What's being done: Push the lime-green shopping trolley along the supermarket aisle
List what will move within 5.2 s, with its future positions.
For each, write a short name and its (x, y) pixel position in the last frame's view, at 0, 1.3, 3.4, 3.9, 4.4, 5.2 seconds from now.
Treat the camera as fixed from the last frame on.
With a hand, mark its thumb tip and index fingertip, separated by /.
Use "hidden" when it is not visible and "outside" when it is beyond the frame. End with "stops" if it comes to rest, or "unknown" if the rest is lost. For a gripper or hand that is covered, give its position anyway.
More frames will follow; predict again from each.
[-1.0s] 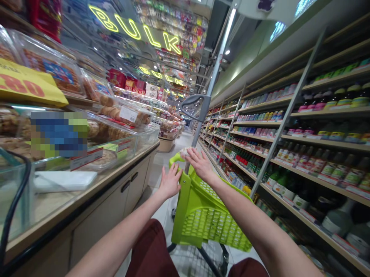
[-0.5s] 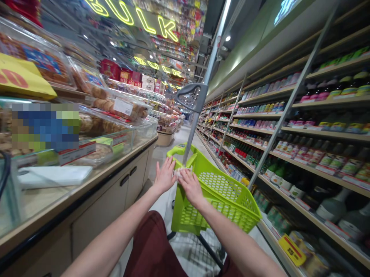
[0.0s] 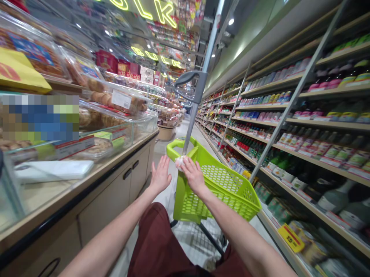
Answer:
crumpled white cleaning cloth: (180, 163) (196, 189) (233, 213) (238, 217) (231, 209) (218, 190)
left hand: (169, 174)/(170, 159) (186, 192)/(192, 176) unknown
right hand: (185, 175)/(180, 169) (201, 198)/(196, 192) (241, 223)/(234, 213) (247, 228)/(240, 217) (238, 222)/(231, 210) (222, 202)/(217, 193)

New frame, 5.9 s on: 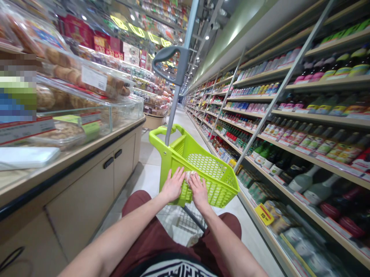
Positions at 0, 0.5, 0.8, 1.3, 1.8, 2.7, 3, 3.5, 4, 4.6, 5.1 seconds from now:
lime-green shopping trolley: (194, 171) (195, 171) (194, 171) (194, 172) (194, 172) (195, 174) (196, 176) (201, 171) (202, 169) stops
crumpled white cleaning cloth: (190, 178) (182, 173) (173, 162) (162, 160) (165, 161) (196, 170) (208, 175) (205, 165) (187, 157) (179, 155) (185, 152)
left hand: (180, 187)/(186, 173) (172, 181)/(176, 166) (164, 178)/(169, 162) (155, 175)/(157, 160) (158, 166)/(160, 152) (178, 166)/(181, 156) (182, 168)/(185, 158) (196, 172)/(199, 162) (174, 150)/(177, 143) (176, 146)/(178, 143) (182, 146)/(183, 145)
right hand: (192, 187)/(187, 180) (185, 181)/(179, 176) (178, 171)/(173, 164) (166, 166)/(162, 159) (165, 169)/(161, 163) (201, 179)/(196, 168) (215, 186)/(208, 173) (209, 171)/(205, 161) (192, 160)/(189, 149) (182, 162)/(179, 150) (186, 156)/(185, 145)

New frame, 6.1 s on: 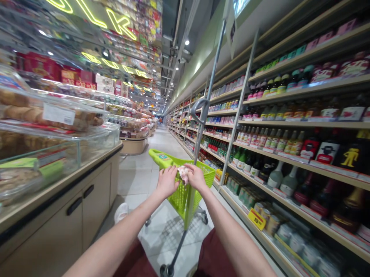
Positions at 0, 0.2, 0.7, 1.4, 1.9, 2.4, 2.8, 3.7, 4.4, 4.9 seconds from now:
lime-green shopping trolley: (184, 188) (184, 190) (184, 190) (187, 193) (185, 189) (187, 196) (192, 195) (191, 195) stops
crumpled white cleaning cloth: (183, 173) (184, 163) (195, 165) (202, 181) (189, 175) (199, 180) (184, 167) (191, 174) (182, 172) (187, 174)
left hand: (177, 180)/(179, 168) (177, 165)/(176, 159) (197, 167)/(196, 165) (194, 182)/(202, 178) (191, 176)/(193, 175) (200, 183)/(201, 179) (181, 170)/(183, 168) (188, 179)/(192, 172) (178, 177)/(181, 170) (184, 181)/(187, 173)
right hand: (190, 173)/(183, 165) (191, 165)/(190, 158) (199, 165)/(197, 163) (215, 177)/(214, 171) (197, 185)/(195, 179) (213, 184)/(208, 185) (221, 185)/(217, 179) (211, 184)/(208, 177) (203, 184)/(201, 176) (205, 184)/(204, 175)

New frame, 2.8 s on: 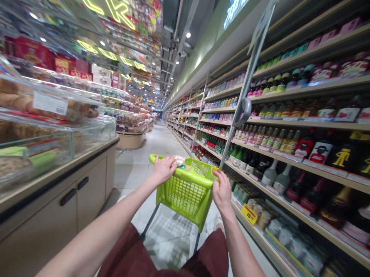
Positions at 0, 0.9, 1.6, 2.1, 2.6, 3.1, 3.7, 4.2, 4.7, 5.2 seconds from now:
lime-green shopping trolley: (185, 189) (184, 188) (181, 190) (182, 189) (187, 188) (190, 187) (185, 188) (179, 193) (183, 195) (180, 191)
crumpled white cleaning cloth: (178, 161) (185, 168) (176, 166) (181, 168) (202, 172) (207, 171) (195, 172) (173, 164) (185, 169) (210, 177)
left hand: (176, 164)/(178, 162) (182, 173)/(186, 167) (172, 171)/(175, 164) (178, 175)/(181, 168) (200, 178)/(203, 172) (209, 183)/(213, 177) (193, 179)/(197, 172) (169, 170)/(172, 164) (184, 179)/(185, 162) (174, 176)/(170, 167)
right hand: (214, 180)/(211, 173) (204, 179)/(202, 172) (196, 178)/(195, 170) (199, 178)/(199, 169) (211, 181)/(208, 171) (213, 180)/(211, 170) (201, 181)/(199, 169) (196, 181)/(197, 171) (182, 176)/(184, 164) (211, 182)/(211, 175)

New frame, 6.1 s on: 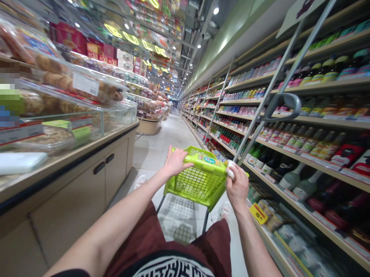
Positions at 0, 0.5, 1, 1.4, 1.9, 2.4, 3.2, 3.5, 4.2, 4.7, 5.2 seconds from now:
lime-green shopping trolley: (198, 177) (198, 174) (196, 175) (196, 173) (198, 174) (201, 173) (196, 170) (195, 168) (193, 175) (194, 177) (195, 180)
crumpled white cleaning cloth: (230, 169) (235, 166) (214, 158) (217, 158) (232, 164) (227, 160) (218, 156) (209, 157) (222, 164) (222, 166) (210, 167)
left hand: (193, 163)/(188, 155) (194, 164)/(189, 156) (194, 163)/(190, 156) (197, 165)/(192, 157) (192, 161)/(189, 156) (194, 164)/(190, 157) (196, 166)/(193, 156) (203, 171)/(203, 162) (220, 181)/(215, 167) (213, 180)/(210, 166) (203, 183)/(204, 168)
right hand: (229, 175)/(229, 167) (234, 174)/(234, 167) (216, 167)/(214, 160) (217, 166)/(215, 158) (233, 169)/(232, 162) (230, 168)/(227, 160) (221, 163)/(218, 157) (213, 164)/(208, 159) (229, 170)/(224, 164) (225, 172)/(221, 166) (212, 174)/(208, 168)

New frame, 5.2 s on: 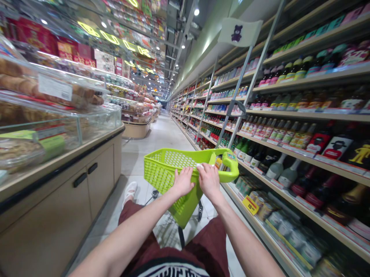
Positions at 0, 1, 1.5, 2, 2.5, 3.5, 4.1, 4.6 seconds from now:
crumpled white cleaning cloth: (199, 167) (207, 170) (207, 180) (199, 185) (198, 190) (218, 164) (212, 164) (214, 164)
left hand: (194, 183)/(194, 169) (206, 175)/(207, 171) (207, 192)/(212, 188) (187, 201)/(190, 192) (188, 202)/(192, 190) (191, 195)/(195, 181) (184, 183)/(188, 168) (175, 183)/(179, 170)
right hand: (201, 174)/(197, 168) (211, 169)/(212, 161) (211, 187)/(209, 174) (202, 196)/(195, 192) (203, 199)/(195, 194) (221, 173)/(215, 164) (216, 175)/(210, 166) (217, 172)/(213, 165)

